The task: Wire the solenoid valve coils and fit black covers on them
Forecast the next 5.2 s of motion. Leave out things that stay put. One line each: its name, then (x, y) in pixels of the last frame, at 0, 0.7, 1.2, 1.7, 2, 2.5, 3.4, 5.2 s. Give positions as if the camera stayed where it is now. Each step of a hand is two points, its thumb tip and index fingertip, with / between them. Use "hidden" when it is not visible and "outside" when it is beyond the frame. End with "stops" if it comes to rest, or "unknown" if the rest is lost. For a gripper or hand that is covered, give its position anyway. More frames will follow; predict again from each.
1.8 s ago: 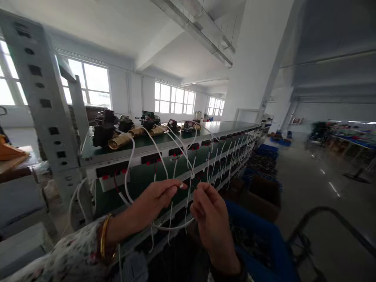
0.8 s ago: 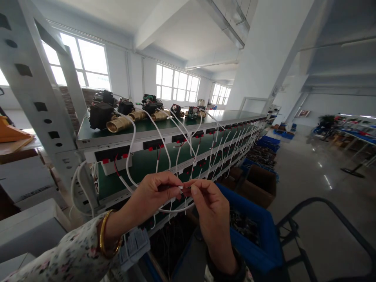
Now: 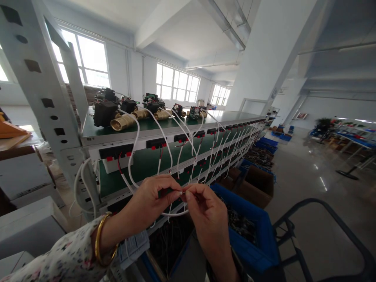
white valve cable: (135, 185) (130, 187) (132, 190) (131, 190) (128, 190) (130, 187) (122, 191) (151, 155)
white test lead with connector: (129, 185) (126, 186) (126, 187) (120, 188) (119, 188) (122, 188) (123, 199) hidden
left hand: (182, 192)/(182, 199) (183, 196)/(182, 203) (182, 197)/(181, 203) (177, 198)/(181, 203) (178, 204)/(182, 205) (180, 201)/(180, 207) (174, 212)/(174, 221) (206, 169)/(211, 172)
right hand: (189, 193)/(185, 195) (188, 199)/(183, 201) (188, 200)/(185, 200) (183, 201)/(185, 194) (183, 202)/(183, 201) (184, 202)/(179, 206) (180, 216)/(176, 217) unknown

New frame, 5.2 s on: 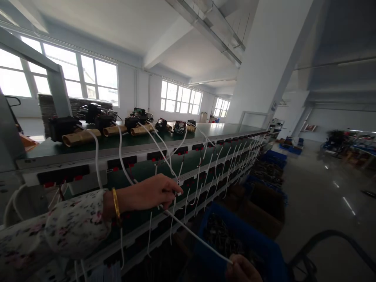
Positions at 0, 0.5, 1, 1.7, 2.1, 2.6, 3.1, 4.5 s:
white valve cable: hidden (151, 212) (137, 220) (130, 213) (118, 223) (120, 224) (104, 191) (102, 197)
left hand: (173, 197)/(181, 199) (182, 190)/(183, 188) (178, 195)/(175, 198) (163, 201)/(152, 209) (157, 198)/(166, 191) (157, 202)/(159, 203) (153, 206)/(154, 214) (150, 215)/(152, 222)

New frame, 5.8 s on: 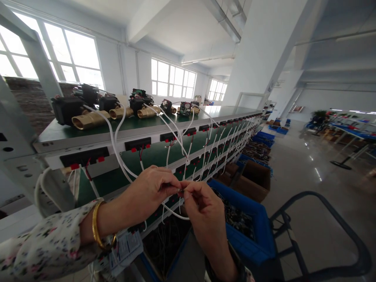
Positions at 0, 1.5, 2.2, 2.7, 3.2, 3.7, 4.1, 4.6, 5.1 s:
white valve cable: (134, 175) hidden (123, 173) (123, 175) (127, 176) (134, 154) stops
white valve cable: (175, 135) (175, 135) (175, 135) (175, 135) (175, 135) (178, 138) (181, 156) (163, 147) (178, 156)
left hand: (179, 190)/(180, 194) (173, 191)/(175, 196) (167, 186)/(176, 196) (170, 193)/(172, 195) (171, 191)/(173, 195) (161, 120)/(165, 124) (173, 140)/(169, 145) (206, 163)/(225, 158) (200, 143)/(212, 138)

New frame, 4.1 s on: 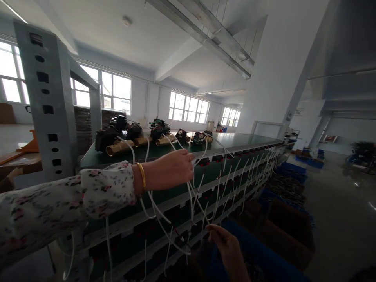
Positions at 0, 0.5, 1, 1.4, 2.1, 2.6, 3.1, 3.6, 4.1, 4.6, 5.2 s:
white valve cable: (192, 188) (176, 177) (191, 189) (166, 185) (156, 185) (161, 190) (161, 192) (163, 192) (162, 192) (163, 195) (162, 196)
left hand: (186, 172)/(182, 176) (220, 204)/(242, 201) (213, 181)/(226, 175) (217, 179)/(216, 182) (215, 189)/(209, 196) (207, 187)/(208, 180) (207, 197)/(206, 198) (209, 199)/(210, 203) (208, 204)/(209, 209) (208, 207)/(210, 212) (205, 209)/(208, 214)
right hand: (211, 229)/(208, 227) (250, 201)/(247, 200) (231, 186)/(229, 181) (225, 186)/(221, 186) (215, 194)/(215, 189) (221, 191)/(220, 191) (219, 197)/(216, 196) (217, 202)/(215, 202) (214, 206)/(213, 207) (216, 212)/(215, 215) (215, 218)/(212, 221)

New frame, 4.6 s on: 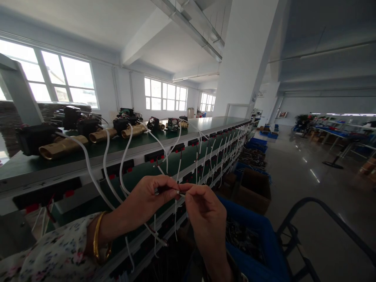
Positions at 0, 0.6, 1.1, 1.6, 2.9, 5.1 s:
white valve cable: (127, 192) (126, 193) (126, 193) (126, 193) (157, 159) (157, 159)
white valve cable: (164, 149) (164, 149) (164, 149) (164, 149) (164, 149) (218, 180)
right hand: (187, 195)/(185, 199) (187, 201)/(183, 205) (187, 200)/(184, 205) (187, 201)/(185, 207) (178, 211)/(170, 222) (270, 187)/(267, 191)

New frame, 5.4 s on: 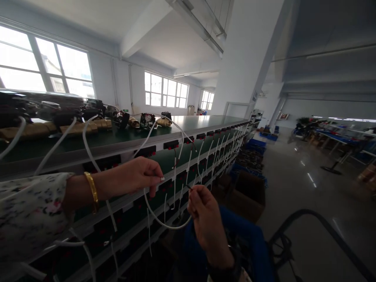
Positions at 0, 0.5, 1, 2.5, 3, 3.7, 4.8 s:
white valve cable: (153, 215) (140, 207) (144, 204) (153, 198) (152, 203) (151, 204) (132, 156)
left hand: (164, 181)/(160, 185) (157, 182)/(162, 182) (157, 186)/(162, 184) (157, 186)/(157, 191) (156, 187)/(157, 192) (157, 188)/(155, 194) (137, 114)/(135, 115)
right hand: (195, 190)/(194, 192) (167, 187)/(167, 187) (170, 185)/(169, 183) (164, 191)/(159, 190) (162, 191)/(157, 190) (162, 193)/(158, 192) (169, 186)/(165, 183)

